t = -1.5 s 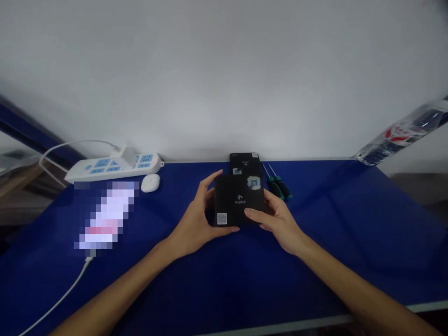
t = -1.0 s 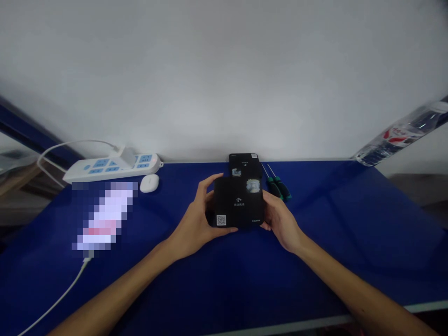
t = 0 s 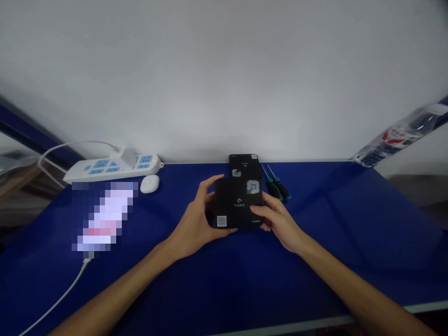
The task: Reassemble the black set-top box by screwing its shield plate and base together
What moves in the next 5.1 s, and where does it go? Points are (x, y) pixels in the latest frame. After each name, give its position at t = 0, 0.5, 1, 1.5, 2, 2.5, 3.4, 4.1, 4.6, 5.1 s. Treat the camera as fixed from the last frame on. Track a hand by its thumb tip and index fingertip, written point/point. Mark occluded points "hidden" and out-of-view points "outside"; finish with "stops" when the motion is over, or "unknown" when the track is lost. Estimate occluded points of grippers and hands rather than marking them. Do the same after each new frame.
black set-top box: (239, 203) (240, 206) (235, 198) (230, 208) (233, 205) (236, 219) (229, 218) (236, 206) (236, 208) (237, 210)
left hand: (239, 230)/(224, 177) (239, 232)/(225, 180) (234, 221)/(220, 173) (220, 198)/(231, 183) (229, 201)/(235, 196) (231, 202)/(237, 192) (230, 202)/(224, 184) (240, 232)/(225, 178) (242, 238)/(227, 180) (242, 241)/(230, 183)
right hand: (249, 206)/(243, 200) (253, 195)/(249, 206) (253, 208)/(245, 200) (254, 216)/(244, 201) (238, 221)/(227, 203) (251, 205)/(246, 184) (238, 221)/(243, 192) (245, 211)/(250, 186) stops

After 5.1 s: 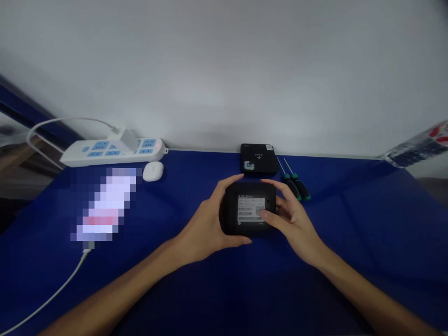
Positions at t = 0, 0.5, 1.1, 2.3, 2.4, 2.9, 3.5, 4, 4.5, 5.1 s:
left hand: (254, 244)/(243, 176) (255, 243)/(243, 186) (257, 248)/(245, 188) (255, 246)/(245, 188) (255, 246)/(245, 188) (255, 234)/(242, 178) (240, 205)/(242, 180) (240, 205)/(240, 179) (239, 201)/(240, 178) (239, 201)/(240, 179)
right hand: (260, 211)/(263, 184) (264, 209)/(262, 186) (268, 204)/(262, 188) (269, 206)/(258, 188) stops

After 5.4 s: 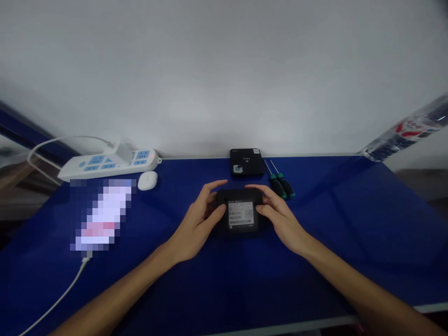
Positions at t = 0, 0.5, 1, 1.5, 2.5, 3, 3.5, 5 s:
left hand: (227, 203)/(229, 182) (227, 203)/(229, 183) (227, 203)/(229, 183) (227, 203)/(229, 183) (226, 203)/(229, 183) (227, 203)/(229, 184) (227, 203)/(229, 184) (243, 241)/(229, 177)

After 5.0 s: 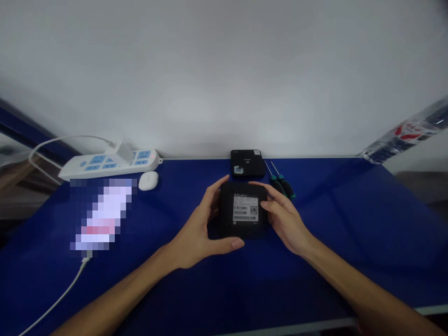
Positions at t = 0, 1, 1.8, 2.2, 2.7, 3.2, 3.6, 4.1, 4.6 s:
black set-top box: (243, 210) (239, 221) (243, 220) (243, 221) (244, 220) (242, 219) (241, 219) (242, 219) (245, 222)
left hand: (244, 242)/(231, 178) (245, 253)/(244, 186) (245, 247)/(242, 187) (247, 249)/(240, 187) (248, 249)/(240, 187) (229, 206)/(226, 184) (216, 196)/(222, 187) (221, 202)/(226, 189) (224, 203)/(228, 195)
right hand: (259, 202)/(251, 185) (260, 192)/(246, 201) (254, 203)/(246, 194) (255, 200)/(246, 195) (260, 199)/(247, 195) (261, 199)/(249, 193) (265, 197)/(253, 191) stops

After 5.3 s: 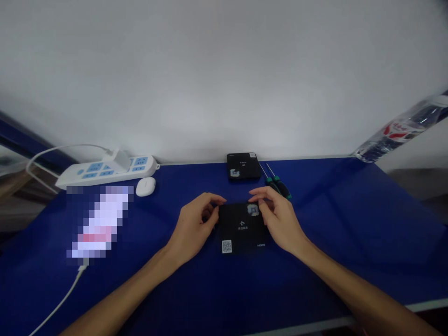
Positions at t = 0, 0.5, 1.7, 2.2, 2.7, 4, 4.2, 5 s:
black set-top box: (243, 227) (243, 228) (243, 227) (243, 227) (243, 227) (235, 220) (236, 226) (240, 230)
left hand: (219, 208)/(225, 204) (219, 208)/(226, 205) (234, 232)/(231, 190) (234, 252)/(234, 191) (233, 261)/(236, 191) (236, 243)/(237, 196) (235, 256)/(238, 193) (242, 262)/(242, 197)
right hand: (260, 200)/(250, 195) (260, 200)/(249, 195) (271, 191)/(257, 193) (278, 184)/(257, 194) (280, 180)/(253, 197) (253, 237)/(247, 223) (256, 227)/(248, 215) (269, 187)/(277, 183)

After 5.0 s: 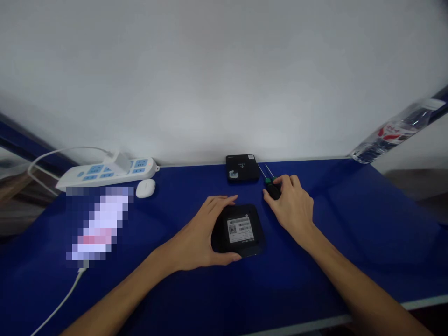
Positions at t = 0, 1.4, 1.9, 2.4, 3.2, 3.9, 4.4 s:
green and black screwdriver: (270, 184) (279, 177) (282, 194) stops
right hand: (267, 188)/(275, 184) (285, 172)/(288, 175) (288, 169)/(281, 181) (288, 170)/(280, 182) stops

